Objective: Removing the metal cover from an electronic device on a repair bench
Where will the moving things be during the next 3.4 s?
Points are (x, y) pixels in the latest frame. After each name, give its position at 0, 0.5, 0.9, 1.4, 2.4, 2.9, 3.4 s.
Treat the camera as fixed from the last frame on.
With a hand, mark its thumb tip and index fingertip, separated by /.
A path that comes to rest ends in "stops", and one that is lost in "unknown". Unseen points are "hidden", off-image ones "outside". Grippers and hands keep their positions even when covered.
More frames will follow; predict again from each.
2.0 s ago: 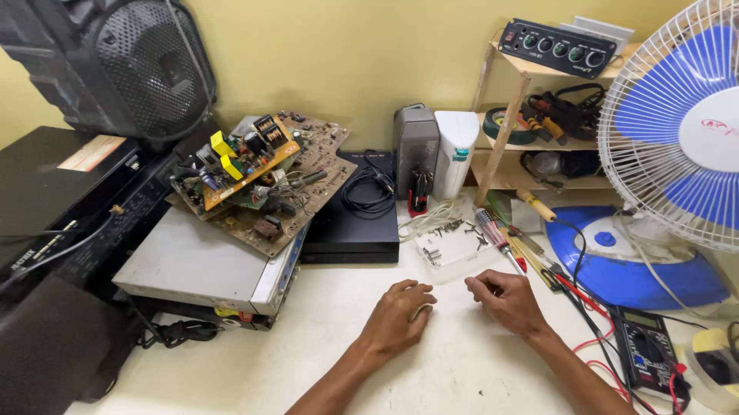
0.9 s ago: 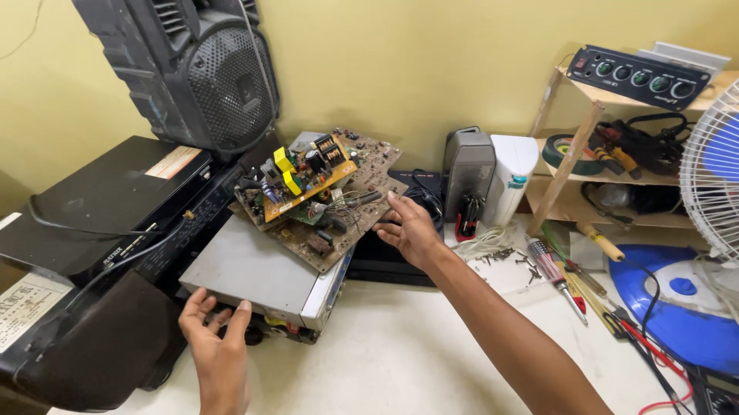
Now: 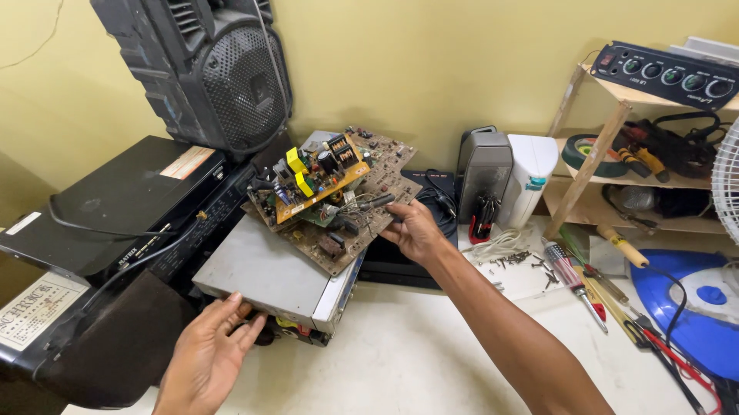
silver Vitron DVD player: (291, 240) (293, 238) (294, 239) (297, 238) (308, 237) (315, 235) (319, 236)
stack of circuit boards: (333, 196) (336, 194) (338, 196) (339, 195) (361, 201) (369, 198) (370, 200)
left hand: (237, 298)/(227, 304) (239, 295)/(233, 301) (243, 294)/(235, 296) (246, 288)/(244, 291) (257, 288)/(249, 286) (265, 285)/(256, 293) (272, 283)/(263, 281)
right hand: (387, 206)/(393, 201) (390, 203)/(392, 198) (396, 205)/(399, 203) (385, 205)/(383, 207) (407, 211)/(408, 214) (419, 209)/(430, 210) (421, 210)/(432, 211)

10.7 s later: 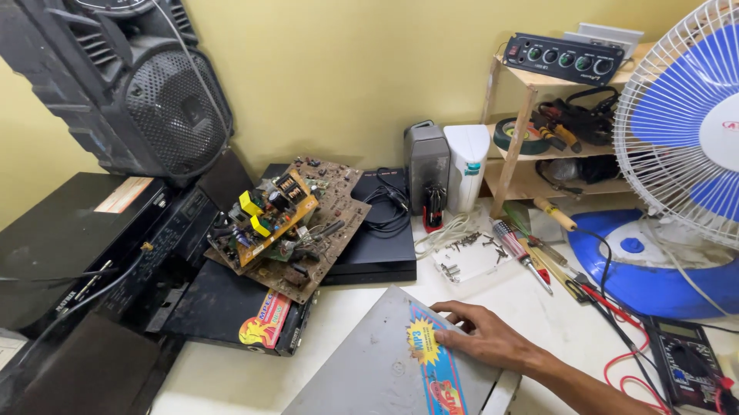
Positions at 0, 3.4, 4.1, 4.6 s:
silver Vitron DVD player: (375, 386) (447, 376) (456, 363) (468, 350)
right hand: (436, 332)/(425, 313) (570, 333)/(565, 320) (581, 328)/(576, 312) (594, 330)/(592, 310)

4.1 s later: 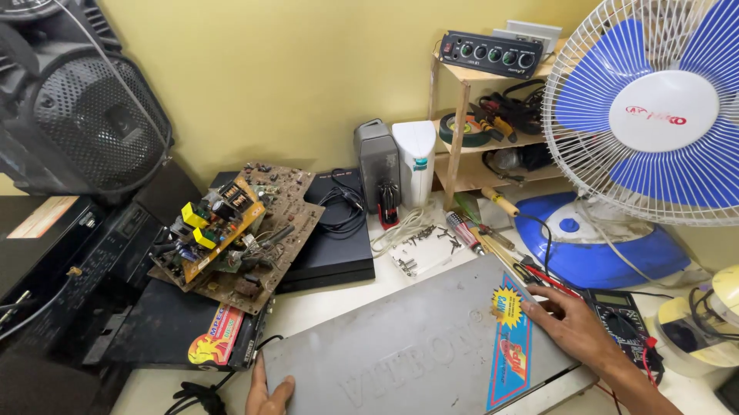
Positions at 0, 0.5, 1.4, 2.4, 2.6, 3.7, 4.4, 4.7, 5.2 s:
silver Vitron DVD player: (416, 352) (426, 338) (418, 338) stops
left hand: (289, 378)/(265, 348) (300, 334)/(275, 313) outside/(404, 347) (332, 388)/(312, 357) (306, 380)/(283, 350) (296, 376)/(282, 352) stops
right hand: (525, 304)/(522, 291) (535, 304)/(535, 287) (461, 277)/(468, 255) (495, 292)/(497, 260) (519, 315)/(527, 273) (539, 324)/(540, 294) (540, 322)/(544, 293) (541, 323)/(546, 297) (544, 323)/(546, 300)

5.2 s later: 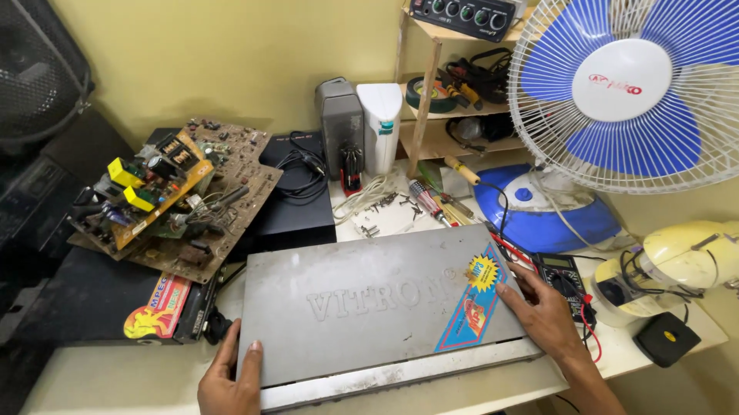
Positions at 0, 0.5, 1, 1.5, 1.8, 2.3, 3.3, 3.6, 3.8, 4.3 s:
silver Vitron DVD player: (381, 307) (381, 306) (379, 308) (383, 308) (383, 310) (385, 308) (395, 319) stops
left hand: (256, 344)/(238, 322) (257, 337)/(241, 316) (261, 338)/(239, 313) (264, 319)/(243, 297) (264, 319)/(243, 298) (267, 324)/(240, 291) (220, 364)/(256, 346) (203, 397)/(255, 355) (222, 387)/(259, 359) (241, 382)/(268, 365)
right hand: (500, 287)/(503, 266) (499, 288)/(502, 265) (494, 282)/(502, 260) (492, 284)/(499, 258) (498, 298)/(504, 265) (505, 309)/(509, 266) (555, 313)/(535, 286) (551, 335)/(533, 295) (545, 355)/(536, 304) (530, 371)/(526, 314)

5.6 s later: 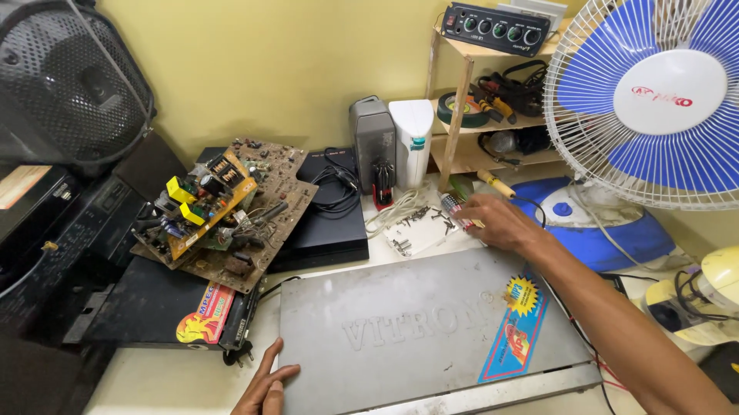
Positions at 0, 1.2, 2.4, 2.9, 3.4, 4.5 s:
clear plastic tray of screws: (420, 231) (507, 184) (482, 156) (471, 158) (460, 156) (478, 148)
left hand: (275, 385)/(299, 373) (275, 386)/(299, 372) (274, 388)/(297, 373) (274, 389)/(298, 373) (275, 388)/(298, 373) (291, 402)/(307, 375)
right hand: (467, 233)/(452, 218) (523, 202)/(526, 193) (469, 162)/(473, 176) (468, 172)/(458, 185) (467, 171)/(456, 156) (562, 344)/(561, 309)

